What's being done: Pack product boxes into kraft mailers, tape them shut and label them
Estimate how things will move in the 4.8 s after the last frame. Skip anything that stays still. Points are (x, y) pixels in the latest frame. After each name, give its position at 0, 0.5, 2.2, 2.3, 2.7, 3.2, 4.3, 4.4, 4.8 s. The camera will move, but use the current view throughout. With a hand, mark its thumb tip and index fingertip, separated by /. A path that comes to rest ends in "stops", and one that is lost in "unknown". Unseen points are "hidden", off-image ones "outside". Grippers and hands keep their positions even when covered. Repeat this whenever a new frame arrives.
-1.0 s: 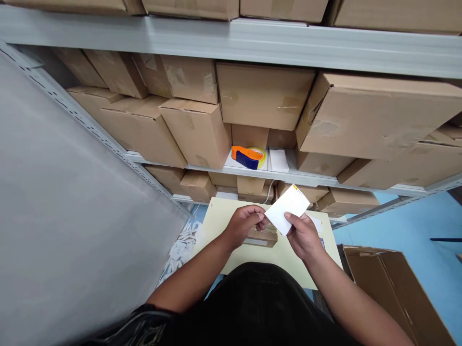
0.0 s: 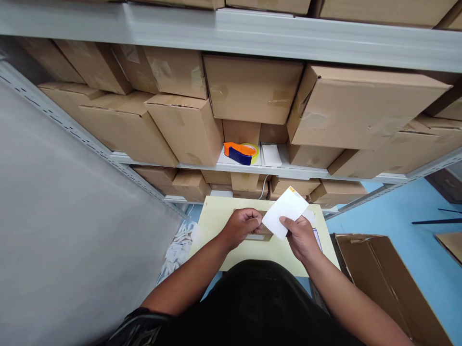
white shipping label: (285, 212) (267, 225) (240, 218) (240, 218) (243, 218) (251, 210) (253, 220) stops
left hand: (262, 221)/(260, 224) (264, 222)/(264, 224) (151, 244)/(148, 247) unknown
right hand: (281, 216)/(280, 211) (273, 219)/(280, 212) (245, 210)/(246, 215) (248, 210)/(248, 214) (250, 213)/(250, 216) (268, 219)/(267, 216) (264, 226)/(262, 226) (264, 226)/(261, 227) (271, 224)/(272, 222)

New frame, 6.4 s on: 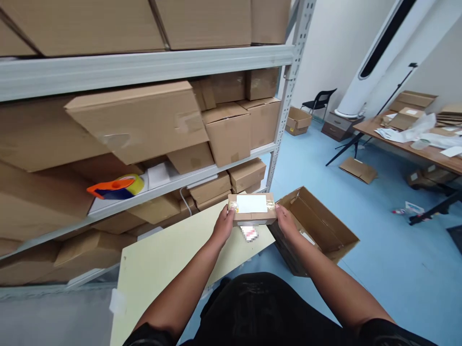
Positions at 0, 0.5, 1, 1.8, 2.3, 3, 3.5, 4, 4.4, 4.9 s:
white shipping label: (252, 204) (304, 192) (328, 201) (326, 224) hidden hidden hidden hidden hidden hidden
small taped kraft mailer box: (252, 210) (301, 198) (325, 205) (325, 225) hidden hidden hidden hidden hidden hidden
left hand: (232, 207)/(235, 203) (287, 183)/(289, 184) unknown
right hand: (276, 205)/(271, 206) (325, 205)/(319, 205) (350, 213)/(344, 214) (327, 211)/(322, 215) (277, 213)/(274, 216) (187, 249)/(190, 249) (131, 334)/(141, 329) outside outside unknown

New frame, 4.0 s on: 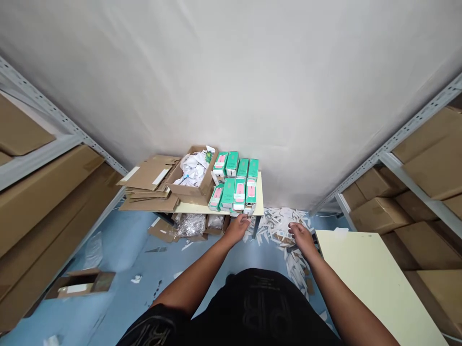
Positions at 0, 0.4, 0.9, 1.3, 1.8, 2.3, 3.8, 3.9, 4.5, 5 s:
green product box with white lid: (228, 192) (228, 192) (229, 189) (226, 188) (220, 183) (279, 200) (420, 289) (414, 291) (420, 307) (428, 307)
left hand: (250, 220)/(250, 218) (233, 204)/(232, 200) (232, 198)/(227, 198) (230, 196)/(227, 196) (215, 190)/(221, 189) (260, 196)/(264, 202) (410, 279)/(434, 289) (404, 284)/(421, 296) (405, 296)/(414, 301) (432, 301)/(429, 300)
right hand: (292, 224)/(288, 226) (264, 209)/(263, 212) (243, 195)/(243, 198) (233, 197)/(234, 198) (227, 183)/(228, 188) (278, 199)/(280, 199) (390, 289)/(412, 299) (385, 291)/(409, 300) (387, 295)/(416, 304) (390, 299)/(414, 304)

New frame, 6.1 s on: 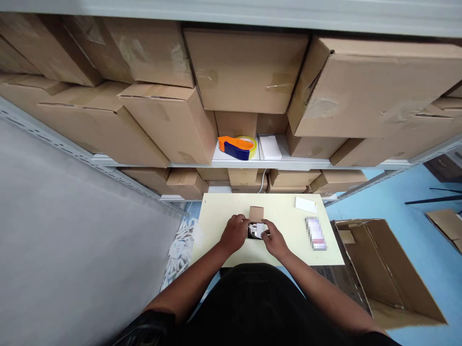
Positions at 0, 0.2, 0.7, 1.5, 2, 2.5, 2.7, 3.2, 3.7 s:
white thermos bottle: hidden hidden hidden (252, 223) (250, 219) (261, 219) (264, 224) (273, 221) (272, 219)
left hand: (245, 228)/(251, 225) (249, 230)/(253, 229) (260, 237)/(256, 228) (245, 229)/(247, 211) (226, 205)/(231, 195) (261, 209)/(255, 199) (263, 211)/(260, 199) (266, 205)/(270, 200) (269, 214)/(270, 206)
right hand: (263, 234)/(261, 221) (255, 235)/(258, 221) (261, 241)/(262, 221) (257, 240)/(260, 219) (280, 229)/(275, 226) (264, 241)/(270, 218) (271, 242)/(261, 227) (280, 241)/(273, 227) (276, 238)/(273, 214)

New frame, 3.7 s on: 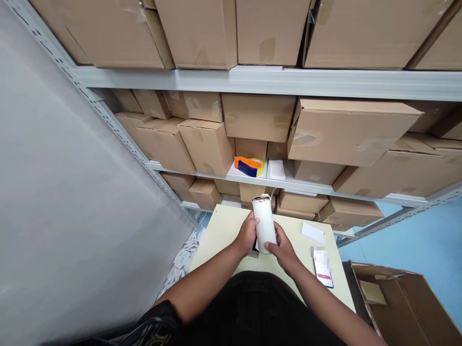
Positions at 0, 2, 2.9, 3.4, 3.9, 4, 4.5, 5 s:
white thermos bottle: (264, 225) (259, 225) (259, 240) (257, 244) hidden hidden hidden hidden
left hand: (261, 217)/(265, 214) (251, 241)/(248, 241) (251, 243)/(247, 246) (250, 242)/(248, 247) (254, 244)/(256, 240) (254, 243)/(256, 235) (252, 248)/(256, 238) (253, 252)/(257, 245)
right hand: (265, 243)/(268, 223) (269, 218)/(277, 210) (255, 243)/(262, 230) (264, 250)/(267, 236) (261, 249)/(260, 244) (261, 248)/(259, 244) (264, 249)/(265, 240) (265, 249)/(262, 245)

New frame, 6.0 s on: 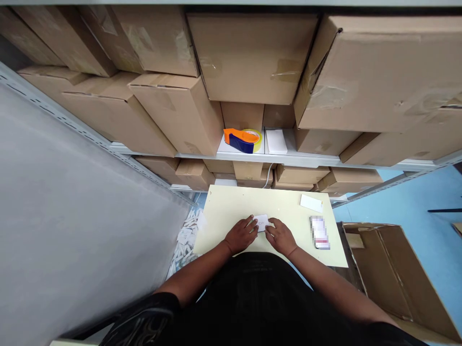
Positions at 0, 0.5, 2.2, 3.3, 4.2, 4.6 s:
green product box with white lid: (261, 223) (260, 224) (227, 194) stops
orange and blue tape dispenser: (242, 140) (242, 140) (240, 142) (292, 230) (298, 233) (298, 233)
left hand: (255, 236)/(260, 230) (253, 235)/(250, 218) unknown
right hand: (267, 231)/(264, 230) (270, 235)/(269, 224) (242, 153)/(245, 147) (291, 242)/(292, 239) (273, 257)/(273, 249) (227, 312)/(229, 300)

